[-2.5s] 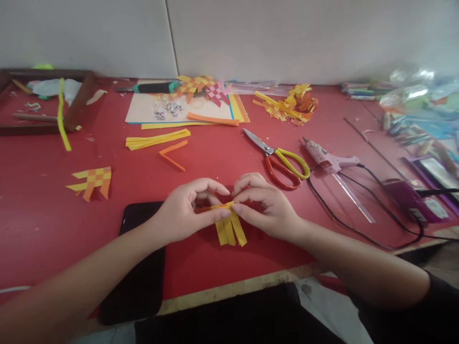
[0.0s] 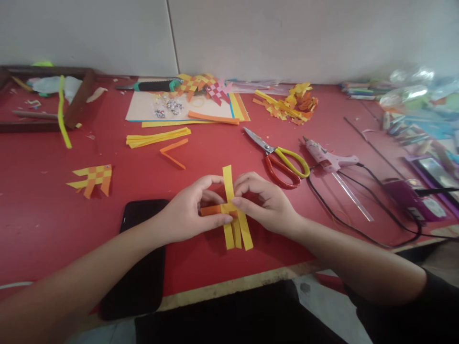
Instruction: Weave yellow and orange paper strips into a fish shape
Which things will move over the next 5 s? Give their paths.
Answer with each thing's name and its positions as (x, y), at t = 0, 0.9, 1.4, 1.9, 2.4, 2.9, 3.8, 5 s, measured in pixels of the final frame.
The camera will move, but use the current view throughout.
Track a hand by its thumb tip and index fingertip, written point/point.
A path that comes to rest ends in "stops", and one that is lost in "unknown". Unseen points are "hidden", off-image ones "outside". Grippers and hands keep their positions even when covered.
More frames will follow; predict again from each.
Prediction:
yellow and orange paper strip weave: (232, 214) (228, 219) (229, 218) (227, 213) (227, 206) (231, 189) (235, 217) (225, 186)
left hand: (232, 217)/(224, 185) (229, 210)/(228, 189) (225, 201)/(225, 185) (229, 206)/(224, 187) (230, 203)/(227, 193) (234, 185)/(229, 186) (237, 205)/(228, 210) (225, 184)/(218, 180)
right hand: (233, 200)/(236, 202) (233, 205)/(229, 201) (235, 206)/(226, 207) (239, 202)/(233, 196) (238, 196)/(237, 203) (242, 180)/(242, 186) (239, 203)/(239, 207) (232, 195)/(236, 171)

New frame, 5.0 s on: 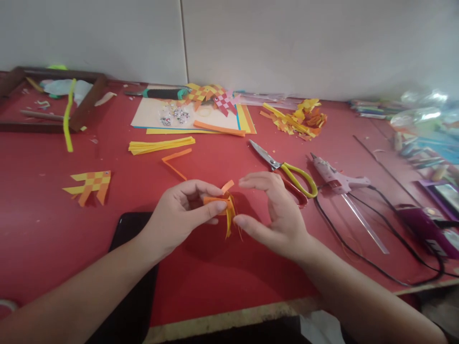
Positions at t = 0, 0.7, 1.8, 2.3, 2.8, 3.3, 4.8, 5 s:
yellow and orange paper strip weave: (227, 205) (228, 206) (233, 215) (230, 220) (229, 219) (223, 209) (233, 219) (233, 216)
left hand: (227, 204)/(220, 196) (224, 198)/(216, 188) (232, 211)/(230, 199) (231, 213)/(226, 204) (231, 208)/(225, 201) (219, 196)/(216, 185) (234, 209)/(227, 204) (229, 204)/(223, 200)
right hand: (235, 216)/(240, 189) (239, 212)/(231, 193) (242, 204)/(231, 205) (239, 207)/(229, 208) (251, 199)/(243, 184) (249, 196)/(241, 188) (233, 209)/(237, 213) (241, 202)/(239, 212)

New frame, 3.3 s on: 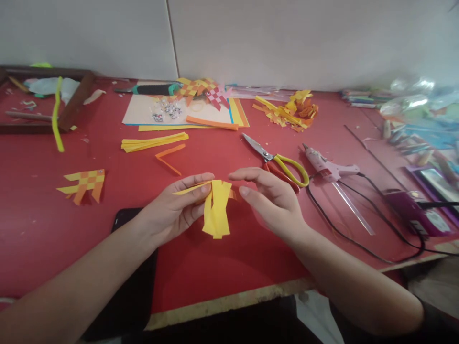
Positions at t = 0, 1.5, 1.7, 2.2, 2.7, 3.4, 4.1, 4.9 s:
yellow and orange paper strip weave: (217, 201) (227, 209) (227, 206) (223, 209) (222, 213) (228, 202) (226, 206) (221, 210)
left hand: (213, 189)/(209, 178) (227, 200)/(220, 196) (222, 195)/(216, 191) (225, 202)/(214, 194) (222, 200)/(217, 196) (215, 183)/(214, 182) (224, 198)/(218, 188) (224, 197)/(218, 193)
right hand: (241, 187)/(234, 179) (227, 200)/(231, 204) (234, 193)/(232, 202) (229, 199)/(234, 205) (234, 201)/(229, 205) (243, 190)/(241, 194) (239, 192)/(239, 197) (232, 196)/(229, 195)

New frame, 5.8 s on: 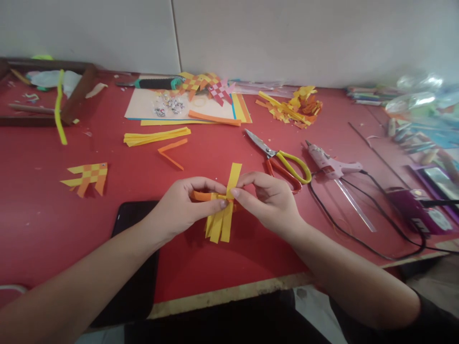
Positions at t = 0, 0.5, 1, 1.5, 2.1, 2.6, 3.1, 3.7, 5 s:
yellow and orange paper strip weave: (222, 207) (225, 209) (219, 200) (227, 203) (229, 200) (227, 204) (228, 204) (232, 194) (232, 193)
left hand: (231, 203)/(224, 195) (230, 210)/(225, 197) (226, 191)/(221, 189) (226, 189)/(224, 181) (226, 190)/(221, 181) (226, 190)/(225, 182) (227, 190)/(226, 187) (227, 193)/(222, 193) (223, 188)/(222, 181)
right hand: (234, 190)/(235, 194) (232, 190)/(233, 192) (239, 187)/(242, 189) (233, 192)/(234, 191) (235, 191)/(233, 190) (234, 192)/(232, 192) (235, 193)/(230, 193) (237, 194)/(256, 163) (239, 208)/(256, 163)

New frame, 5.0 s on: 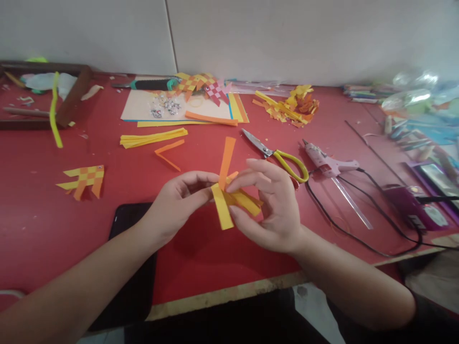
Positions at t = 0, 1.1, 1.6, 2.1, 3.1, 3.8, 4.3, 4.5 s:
left hand: (219, 189)/(218, 182) (217, 188)/(212, 182) (216, 185)/(211, 179) (216, 186)/(212, 175) (216, 185)/(218, 174) (216, 185)/(214, 174) (208, 188)/(211, 176) (216, 185)/(211, 176)
right hand: (236, 208)/(251, 164) (232, 189)/(233, 177) (237, 183)/(238, 174) (235, 184)/(238, 175) (239, 184)/(243, 173) (236, 181)/(242, 170) stops

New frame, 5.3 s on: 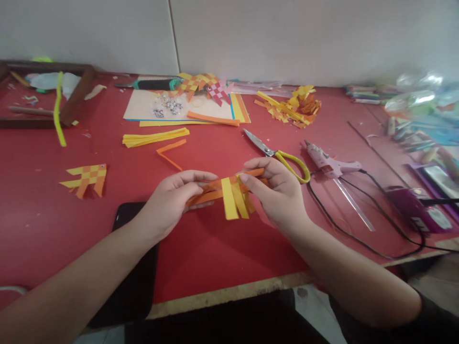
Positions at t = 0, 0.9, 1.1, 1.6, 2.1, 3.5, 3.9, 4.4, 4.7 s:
yellow and orange paper strip weave: (231, 192) (226, 191) (226, 191) (224, 186) (223, 183) (231, 187) (226, 190) (224, 199) (227, 201)
left hand: (206, 186)/(214, 180) (205, 182)/(215, 176) (205, 172)/(214, 177) (217, 189)/(212, 177) (219, 190)/(213, 176) (217, 207)/(213, 206) (215, 200)/(205, 199) (207, 199)/(209, 202) (207, 198)/(212, 199)
right hand: (241, 175)/(246, 169) (233, 184)/(244, 160) (233, 185)/(242, 160) (229, 191)/(239, 160) (229, 189)/(238, 162) (244, 177)/(238, 166) (237, 198)/(224, 196) (236, 200)/(225, 198) (242, 195)/(225, 186)

